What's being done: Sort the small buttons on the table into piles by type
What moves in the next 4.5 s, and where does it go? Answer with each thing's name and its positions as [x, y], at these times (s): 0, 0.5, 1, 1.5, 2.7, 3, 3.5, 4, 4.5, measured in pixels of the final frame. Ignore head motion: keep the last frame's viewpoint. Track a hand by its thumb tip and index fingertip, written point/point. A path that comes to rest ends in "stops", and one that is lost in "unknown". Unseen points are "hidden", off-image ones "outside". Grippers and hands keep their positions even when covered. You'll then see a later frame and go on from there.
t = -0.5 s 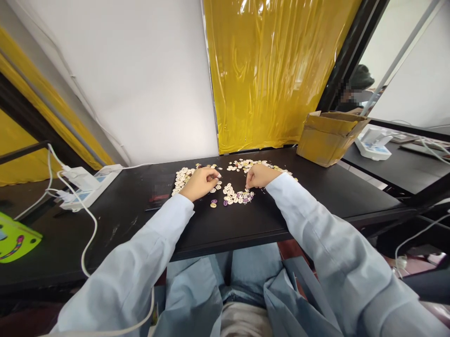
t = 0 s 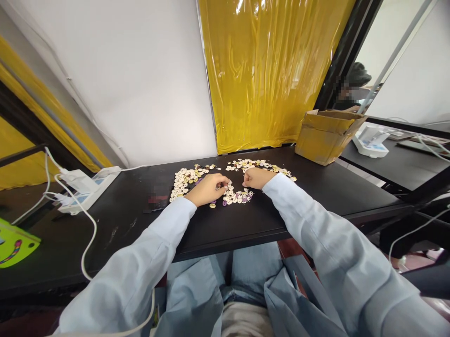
small white button: hidden hidden [222, 193] [222, 193] [222, 193] [222, 193] [224, 192] [224, 182] [225, 179]
left hand: [227, 187]/[232, 186] [226, 187]/[229, 185] [228, 180]/[226, 176] [228, 180]/[225, 176] [227, 181]/[224, 179] [220, 183]/[222, 183] [221, 194]/[225, 192] [224, 187]/[227, 185] [226, 179]/[225, 177]
right hand: [244, 187]/[247, 187] [235, 178]/[234, 178] [228, 181]/[230, 177] [228, 181]/[231, 176] [225, 182]/[227, 179] [237, 185]/[234, 181] [249, 191]/[245, 190] [234, 184]/[233, 181] [226, 181]/[228, 179]

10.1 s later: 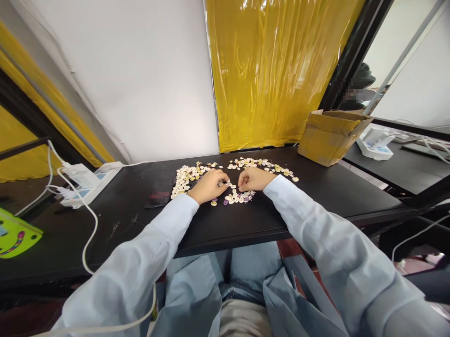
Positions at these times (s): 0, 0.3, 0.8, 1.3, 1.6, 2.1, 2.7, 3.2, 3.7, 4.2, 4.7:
purple button: [226, 202] [226, 202] [226, 202] [226, 202] [226, 202] [226, 202] [226, 202] [226, 202] [226, 202] [226, 201] [229, 191]
cream patterned button: [232, 185] [231, 186] [231, 178] [231, 177] [230, 174] hidden hidden hidden hidden hidden hidden
left hand: [228, 185]/[229, 184] [228, 186]/[229, 184] [231, 181]/[233, 179] [231, 179]/[226, 172] [230, 176]/[223, 172] [224, 179]/[224, 176] [226, 192]/[232, 192] [231, 196]/[234, 195] [232, 193]/[232, 194] [226, 207]/[227, 200] [229, 195]/[228, 191]
right hand: [240, 191]/[240, 189] [240, 188]/[239, 186] [234, 180]/[235, 179] [231, 178]/[232, 177] [230, 175]/[231, 175] [231, 176]/[233, 175] [238, 196]/[239, 193] [242, 195]/[241, 191] [239, 189]/[241, 189] [239, 188]/[239, 187] [237, 177]/[236, 175]

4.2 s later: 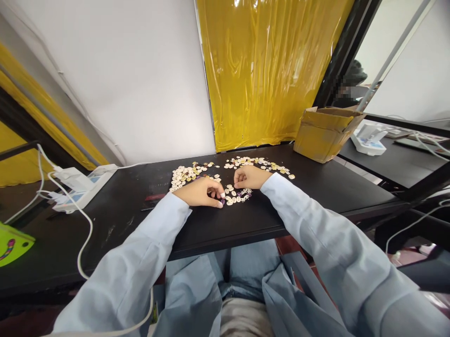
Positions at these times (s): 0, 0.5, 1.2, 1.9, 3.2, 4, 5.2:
purple button: [223, 201] [226, 191] [223, 176] [223, 174] hidden hidden hidden
dark purple patterned button: [211, 199] [211, 199] [211, 199] [211, 199] [211, 199] [212, 200] [222, 177]
left hand: [222, 207]/[224, 200] [225, 195]/[224, 191] [223, 180]/[220, 177] [224, 179]/[221, 175] [217, 187]/[216, 184] [213, 208]/[215, 201] [222, 180]/[223, 178]
right hand: [236, 188]/[236, 186] [233, 177]/[232, 175] [225, 177]/[226, 174] [225, 175]/[226, 174] [237, 186]/[235, 184] [237, 185]/[236, 183] [229, 175]/[229, 173]

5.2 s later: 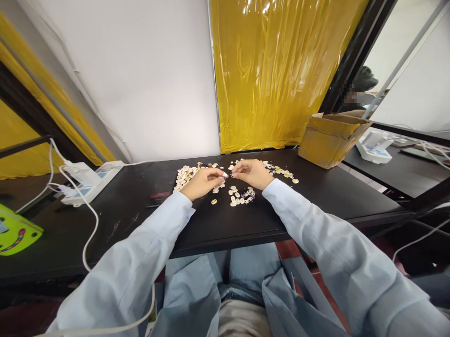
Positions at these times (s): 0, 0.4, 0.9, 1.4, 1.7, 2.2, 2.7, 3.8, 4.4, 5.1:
cream patterned button: hidden [230, 192] [230, 192] [230, 192] [230, 191] [228, 181] [228, 174] hidden hidden hidden
left hand: [226, 180]/[227, 179] [231, 178]/[228, 179] [229, 180]/[226, 180] [222, 183]/[221, 182] [231, 194]/[230, 193] [230, 185]/[227, 182] [228, 179]/[225, 175] [224, 181]/[224, 182] [233, 188]/[236, 186] [228, 185]/[232, 184]
right hand: [232, 176]/[233, 174] [229, 178]/[230, 176] [229, 182]/[233, 176] [240, 193]/[239, 191] [241, 193]/[240, 191] [235, 180]/[233, 178] [231, 173]/[233, 172] [236, 186]/[239, 184] [240, 195]/[244, 192] [240, 195]/[242, 192]

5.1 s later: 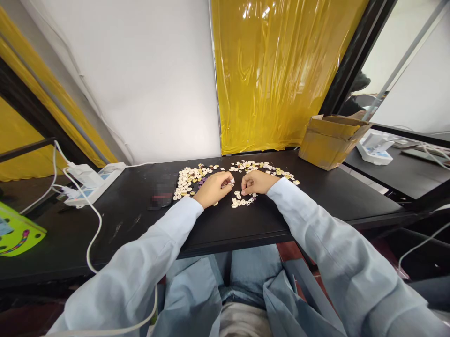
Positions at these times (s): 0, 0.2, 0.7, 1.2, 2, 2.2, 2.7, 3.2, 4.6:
left hand: [230, 186]/[234, 186] [229, 181]/[233, 183] [233, 183]/[233, 179] [233, 182]/[233, 180] [233, 185]/[233, 176] [234, 185]/[231, 175] [233, 178]/[227, 174] [233, 179]/[229, 173] [222, 182]/[227, 183]
right hand: [242, 196]/[244, 193] [243, 195]/[244, 191] [246, 195]/[246, 192] [240, 182]/[240, 180] [233, 189]/[236, 178] [232, 189]/[239, 175] [228, 180]/[240, 171] [229, 179]/[236, 173] [236, 195]/[235, 192]

